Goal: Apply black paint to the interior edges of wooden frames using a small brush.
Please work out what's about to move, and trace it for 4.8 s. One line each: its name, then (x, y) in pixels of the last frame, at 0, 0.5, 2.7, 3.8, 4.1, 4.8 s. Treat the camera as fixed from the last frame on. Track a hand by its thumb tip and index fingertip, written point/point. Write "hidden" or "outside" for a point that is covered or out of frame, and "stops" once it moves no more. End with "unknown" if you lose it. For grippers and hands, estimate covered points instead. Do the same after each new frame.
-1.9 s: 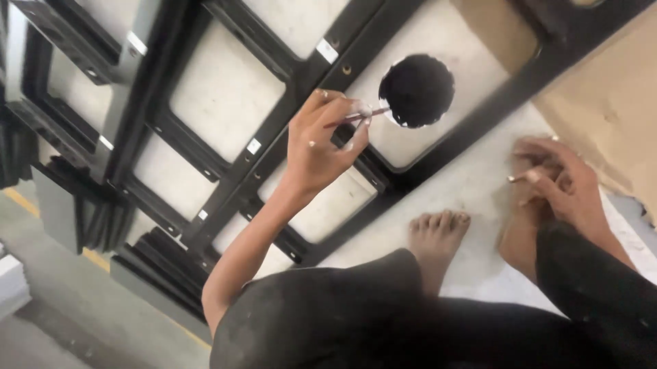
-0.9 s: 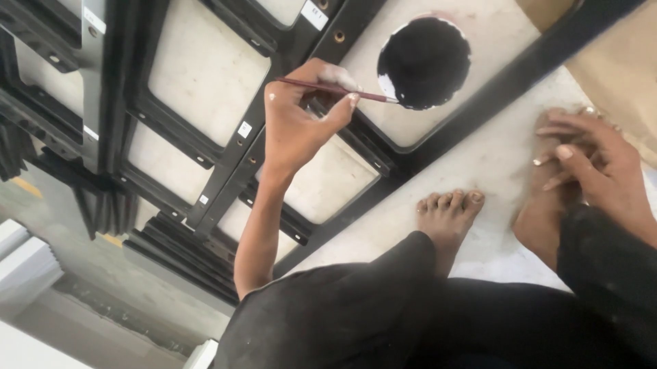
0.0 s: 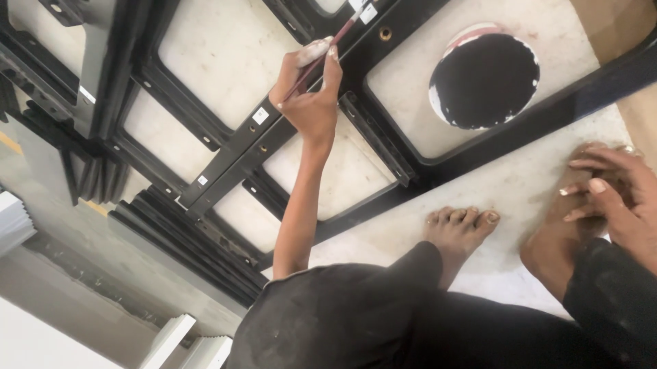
small maroon paintbrush: (322, 55) (327, 44) (341, 8) (318, 14) (363, 76) (431, 100)
left hand: (330, 51)/(321, 48) (333, 39)/(327, 34) (361, 4)/outside (342, 8)/(333, 1) (375, 75)/(366, 64) (437, 106)/(441, 93)

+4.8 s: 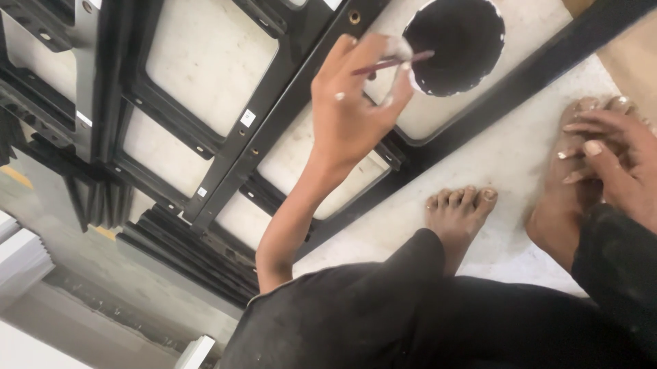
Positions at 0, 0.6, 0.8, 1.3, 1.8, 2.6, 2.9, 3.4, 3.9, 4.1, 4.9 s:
small maroon paintbrush: (395, 62) (380, 125) (382, 120) (300, 70) (330, 68) (325, 63) (309, 47) (327, 16) (328, 16) (317, 10) (337, 49)
left hand: (404, 69)/(403, 51) (386, 122)/(389, 110) (385, 130)/(389, 115) (301, 71)/(293, 69) (333, 71)/(325, 68) (333, 59)/(326, 54) (313, 41)/(307, 35) (339, 16)/(328, 7) (347, 15)/(338, 4) (337, 5)/outside (339, 40)/(339, 34)

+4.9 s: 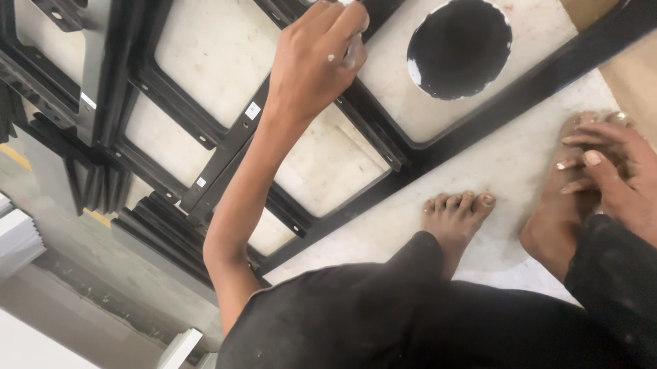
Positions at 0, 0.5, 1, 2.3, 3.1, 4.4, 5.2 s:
small maroon paintbrush: (351, 43) (363, 36) (361, 57) (273, 283) (251, 290) (265, 216) (247, 224)
red and white cup of black paint: (459, 48) (459, 48) (459, 48) (428, 65) (312, 179) stops
left hand: (354, 34)/(355, 28) (359, 47)/(360, 49) (358, 64)/(359, 63) (278, 282)/(273, 285) (251, 292)/(249, 291) (270, 215)/(259, 215) (252, 228)/(245, 222)
right hand: (591, 156)/(588, 128) (592, 156)/(589, 127) (590, 157)/(585, 128) (415, 111)/(428, 45) (325, 196)/(303, 167) (405, 234)/(388, 219) (400, 235)/(385, 219)

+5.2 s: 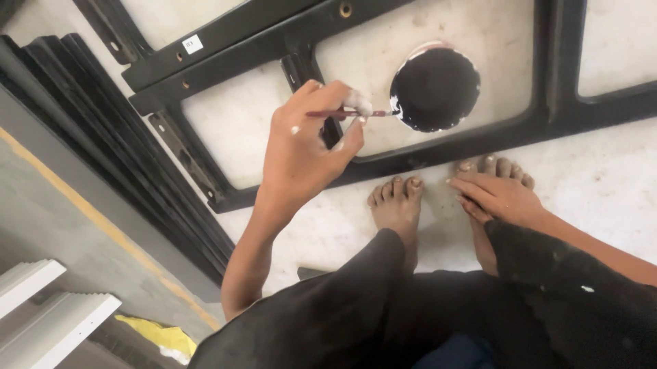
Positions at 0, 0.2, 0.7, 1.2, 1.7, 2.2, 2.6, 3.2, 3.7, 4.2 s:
small maroon paintbrush: (354, 114) (338, 102) (270, 41) (292, 19) (308, 17) (302, 0) outside (284, 40) (305, 48) (321, 43)
left hand: (358, 123)/(358, 107) (346, 113)/(346, 99) (268, 45)/(265, 45) (300, 18)/(287, 12) (313, 17)/(302, 8) (310, 2)/outside outside (293, 37)/(284, 28) (312, 50)/(304, 40) (323, 53)/(317, 41)

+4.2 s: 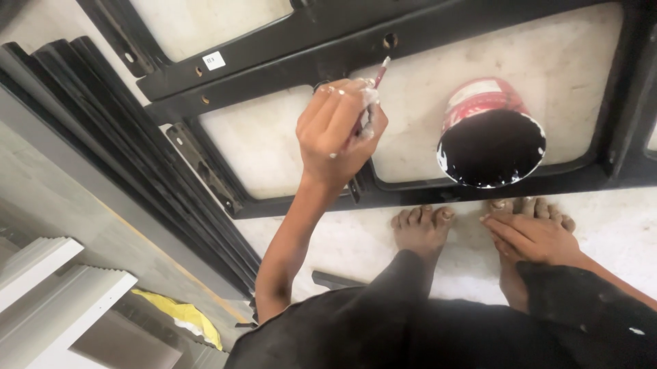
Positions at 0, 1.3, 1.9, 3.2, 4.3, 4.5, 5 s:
small maroon paintbrush: (372, 92) (353, 55) (462, 127) (381, 150) (348, 62) (378, 72) (397, 73)
left hand: (371, 100)/(369, 93) (338, 41)/(349, 33) (467, 136)/(475, 123) (384, 152)/(376, 146) (361, 61)/(358, 56) (383, 72)/(389, 67) (403, 65)/(409, 59)
right hand: (498, 239)/(486, 219) (495, 238)/(491, 218) (500, 247)/(499, 222) (507, 217)/(505, 195) stops

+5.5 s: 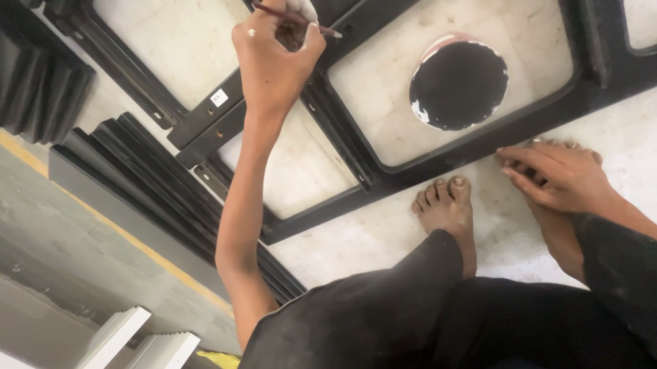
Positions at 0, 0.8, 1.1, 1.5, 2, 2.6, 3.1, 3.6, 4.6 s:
small maroon paintbrush: (300, 21) (345, 207) (369, 252) (259, 360) (211, 280) (263, 225) (256, 235) (198, 206) (183, 167)
red and white cup of black paint: (459, 83) (465, 80) (465, 87) (365, 141) (298, 202) (298, 201) (297, 196) (299, 195) (295, 199)
left hand: (316, 23)/(306, 23) (458, 195)/(455, 187) (372, 261)/(367, 254) (258, 364)/outside (215, 279)/(209, 280) (268, 219)/(260, 221) (262, 237)/(255, 232) (196, 207)/(192, 209) (196, 147)/(198, 152)
right hand: (512, 176)/(505, 153) (460, 127)/(493, 40) (442, 131)/(462, 61) (365, 183)/(357, 114) (303, 225)/(279, 179) (300, 216)/(281, 183) (302, 213)/(282, 179) (305, 210)/(285, 174) (303, 216)/(281, 179)

